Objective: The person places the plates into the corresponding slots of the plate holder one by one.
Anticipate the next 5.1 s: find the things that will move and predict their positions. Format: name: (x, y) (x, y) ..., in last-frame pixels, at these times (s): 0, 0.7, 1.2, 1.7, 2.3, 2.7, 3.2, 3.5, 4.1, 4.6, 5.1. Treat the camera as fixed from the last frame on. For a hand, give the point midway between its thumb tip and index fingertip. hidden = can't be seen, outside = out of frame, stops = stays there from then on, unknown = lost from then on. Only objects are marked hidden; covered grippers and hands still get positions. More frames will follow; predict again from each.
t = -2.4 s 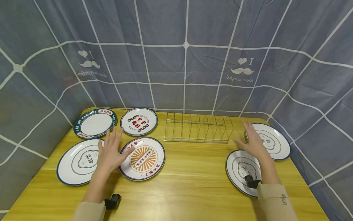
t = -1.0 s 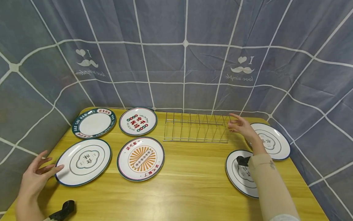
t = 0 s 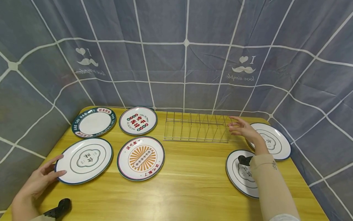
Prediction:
white plate with blue rim and black emblem: (84, 161) (85, 159) (87, 141) (120, 118) (166, 109) (191, 108) (211, 110) (216, 111) (220, 114) (221, 117) (221, 119)
left hand: (63, 162) (58, 160) (60, 141) (100, 117) (150, 107) (179, 105) (204, 105) (215, 106) (224, 109) (225, 111) (226, 115)

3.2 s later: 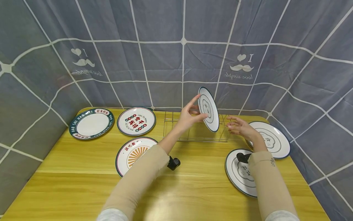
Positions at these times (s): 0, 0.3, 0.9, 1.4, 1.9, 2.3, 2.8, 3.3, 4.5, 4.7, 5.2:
white plate with blue rim and black emblem: (208, 109) (214, 111) (218, 113) (219, 117) (219, 119) stops
left hand: (202, 105) (213, 106) (222, 108) (223, 111) (224, 114) (221, 116) (190, 119) (153, 127) (118, 153) (121, 155) (121, 155)

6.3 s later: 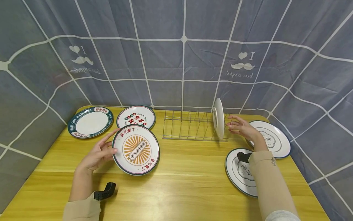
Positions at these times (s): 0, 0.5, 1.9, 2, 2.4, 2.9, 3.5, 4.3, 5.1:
plate with orange sunburst pattern: (136, 150) (146, 128) (207, 110) (208, 109) (210, 112) (211, 118) stops
left hand: (117, 140) (127, 124) (205, 105) (208, 104) (214, 107) (215, 114) (212, 113) (127, 112) (72, 130)

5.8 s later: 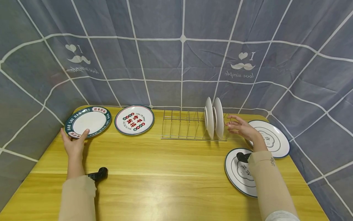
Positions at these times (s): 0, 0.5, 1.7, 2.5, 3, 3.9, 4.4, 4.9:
plate with wide teal lettered rim: (88, 122) (88, 122) (91, 128) (89, 125) (114, 113) (169, 105) (191, 108) (198, 109)
left hand: (71, 129) (73, 130) (70, 137) (65, 131) (91, 114) (155, 103) (183, 104) (197, 106)

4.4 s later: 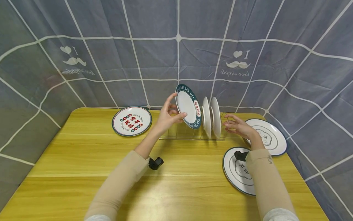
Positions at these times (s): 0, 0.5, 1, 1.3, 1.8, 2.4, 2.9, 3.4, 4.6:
plate with wide teal lettered rim: (188, 107) (195, 108) (198, 113) (198, 116) stops
left hand: (179, 103) (194, 105) (202, 112) (203, 115) (203, 116) (162, 106) (121, 115) (111, 125) (116, 128)

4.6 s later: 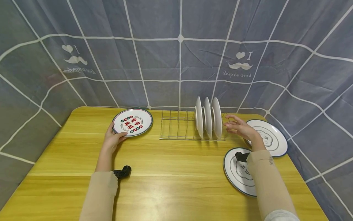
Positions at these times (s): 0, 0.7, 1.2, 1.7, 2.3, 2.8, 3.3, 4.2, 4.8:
white plate with red characters and circles: (133, 123) (132, 116) (145, 99) (175, 105) (188, 109) (190, 115) stops
left hand: (117, 128) (118, 116) (133, 101) (168, 105) (187, 110) (193, 115) (193, 116) (205, 141) (221, 160)
right hand: (224, 122) (224, 122) (224, 122) (224, 122) (224, 122) (224, 122) (224, 122) (249, 128) (272, 158)

